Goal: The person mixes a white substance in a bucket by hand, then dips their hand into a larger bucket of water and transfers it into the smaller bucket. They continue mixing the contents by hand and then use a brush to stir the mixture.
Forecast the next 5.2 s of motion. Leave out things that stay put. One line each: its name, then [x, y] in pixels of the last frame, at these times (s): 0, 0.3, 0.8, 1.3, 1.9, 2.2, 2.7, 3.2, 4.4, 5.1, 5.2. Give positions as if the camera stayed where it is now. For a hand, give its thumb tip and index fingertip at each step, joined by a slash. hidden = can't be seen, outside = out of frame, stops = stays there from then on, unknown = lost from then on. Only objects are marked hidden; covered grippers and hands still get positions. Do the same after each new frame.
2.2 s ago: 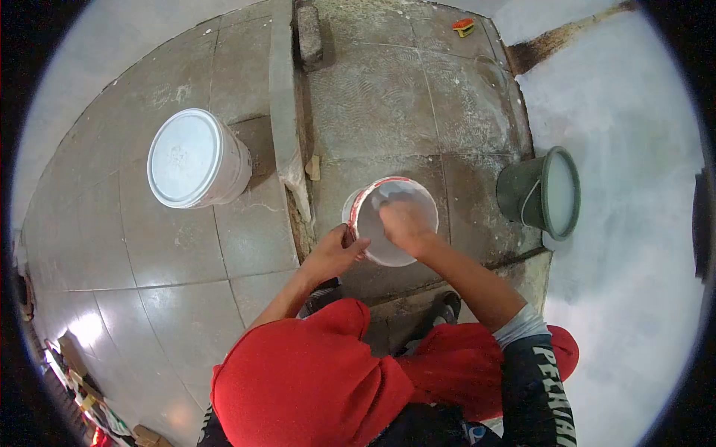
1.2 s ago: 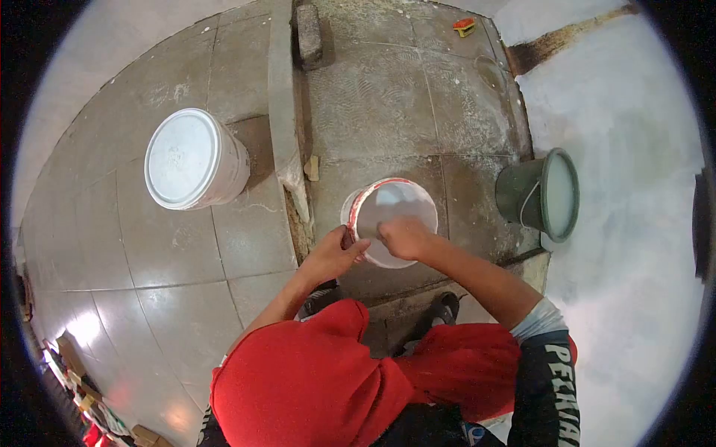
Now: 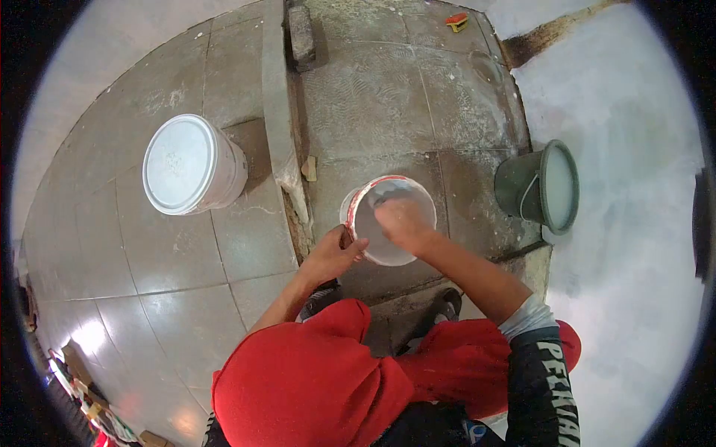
paintbrush: [380, 202] [387, 197] [385, 194] [379, 196] [379, 205] [379, 209] [388, 220] [400, 213] [408, 209] stops
left hand: [364, 237]/[356, 238] [365, 236]/[356, 241] [364, 238]/[355, 241] [364, 237]/[354, 243] [364, 238]/[353, 243] [363, 239]/[357, 238] [365, 238]/[355, 242] [365, 237]/[354, 242] [343, 253]/[339, 258] [312, 292]/[308, 289] [314, 295]/[311, 292]
right hand: [389, 217]/[388, 217] [400, 222]/[400, 219] [395, 215]/[395, 213] [379, 211]/[379, 211] [386, 238]/[382, 236] [380, 224]/[377, 220] [398, 233]/[399, 229] [412, 206]/[417, 203] [545, 148]/[546, 159] [544, 185]/[543, 190] [547, 185]/[544, 188]

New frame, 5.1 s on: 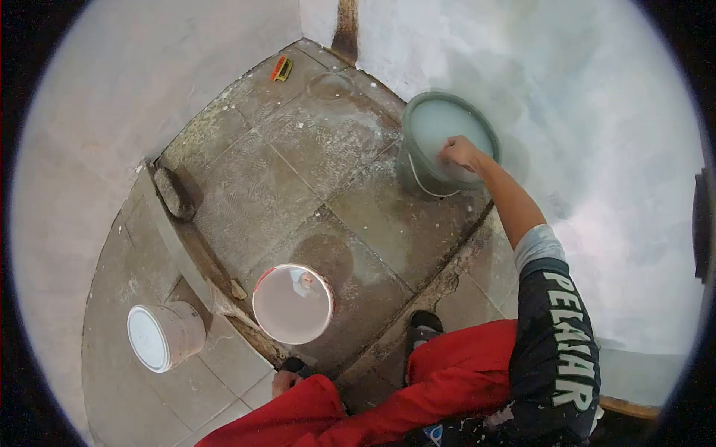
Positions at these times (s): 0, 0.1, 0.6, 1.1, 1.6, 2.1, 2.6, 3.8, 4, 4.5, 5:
right hand: [439, 148]/[442, 154] [441, 146]/[441, 150] [442, 144]/[444, 150] [450, 148]/[443, 142] [447, 145]/[444, 149] [445, 143]/[443, 143] [436, 151]/[436, 154] [441, 153]/[443, 149] [442, 158]/[443, 155] [443, 139]/[449, 141] [332, 188]/[335, 182]

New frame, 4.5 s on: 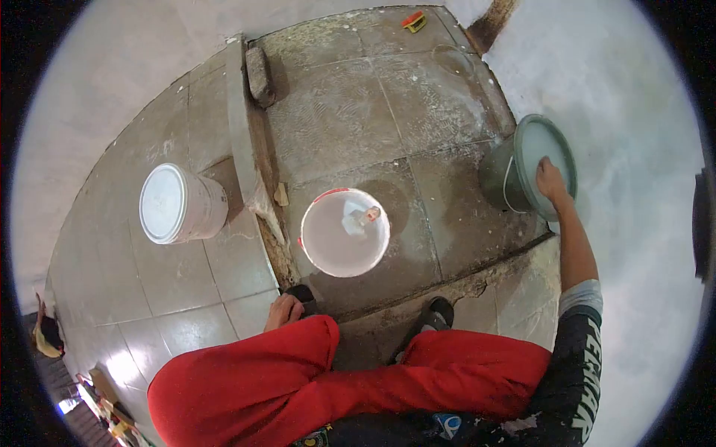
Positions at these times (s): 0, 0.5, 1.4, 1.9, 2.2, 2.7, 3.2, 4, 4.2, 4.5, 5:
right hand: [538, 163]/[541, 167] [446, 146]/[450, 143] [361, 192]/[363, 184] [354, 191]/[360, 186] [354, 184]/[363, 185] [399, 167]/[404, 163] [380, 179]/[388, 176] [362, 195]/[374, 193] [362, 195]/[375, 196] [362, 195]/[374, 194] [379, 193]/[388, 196]

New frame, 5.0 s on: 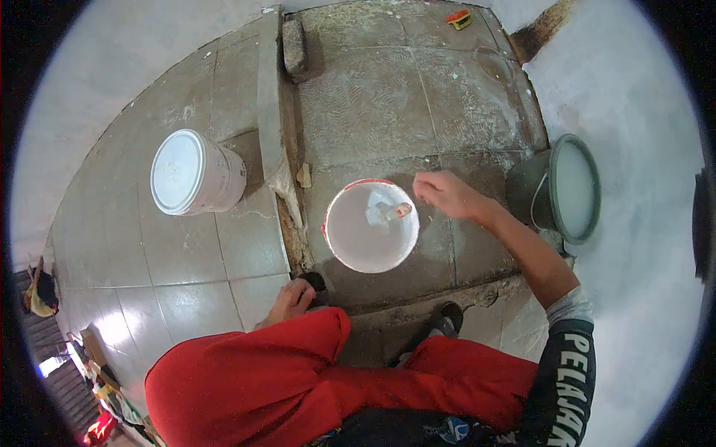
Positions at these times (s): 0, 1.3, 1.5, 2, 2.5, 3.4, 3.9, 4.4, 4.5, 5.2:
left hand: [311, 290]/[308, 291] [330, 303]/[331, 298] [330, 303]/[331, 297] [329, 302]/[331, 296] [329, 302]/[330, 297] [329, 302]/[330, 297] [329, 302]/[331, 297] stops
right hand: [414, 190]/[422, 195] [413, 224]/[424, 231] [414, 220]/[425, 226] [439, 183]/[450, 189] [406, 197]/[416, 198] [405, 198]/[416, 203] [404, 197]/[417, 204] [426, 171]/[434, 174] [422, 179]/[430, 182] [401, 195]/[404, 192]

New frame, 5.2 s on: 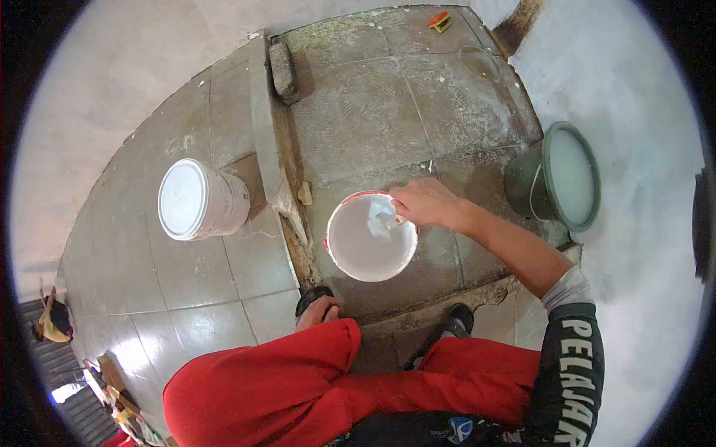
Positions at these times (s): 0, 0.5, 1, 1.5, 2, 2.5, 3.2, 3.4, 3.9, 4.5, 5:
small white bucket with red rim: [373, 236] [372, 235] [371, 236] [371, 236] [371, 236] [370, 237] [380, 254] stops
right hand: [396, 203]/[400, 200] [396, 213]/[401, 201] [448, 164]/[457, 164] [402, 204]/[417, 205] [367, 195]/[372, 185] [338, 211]/[341, 206] [392, 213]/[396, 210] [397, 214]/[400, 209] [390, 214]/[399, 211] [396, 216]/[397, 213] [404, 206]/[407, 205]

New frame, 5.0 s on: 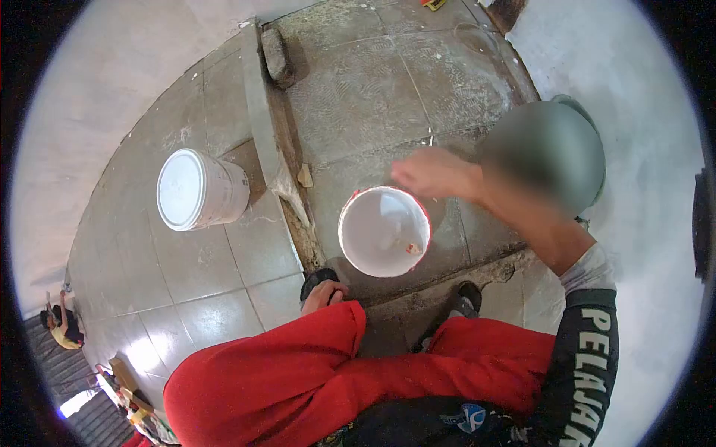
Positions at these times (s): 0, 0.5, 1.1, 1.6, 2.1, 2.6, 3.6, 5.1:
small white bucket with red rim: [385, 231] [385, 231] [384, 231] [370, 248] [370, 247] [370, 247] [378, 222] [385, 212]
left hand: [340, 291]/[341, 288] [341, 291]/[342, 288] [340, 291]/[342, 287] [340, 289]/[339, 283] [341, 288]/[340, 283] [335, 285]/[338, 281] [334, 267]/[343, 255] [346, 252]/[358, 233]
right hand: [405, 181]/[408, 180] [407, 169]/[416, 162] [387, 188]/[391, 185] [392, 211]/[402, 212] [425, 179]/[434, 175] [403, 196]/[415, 194] [377, 270]/[377, 259] [449, 150]/[457, 149]

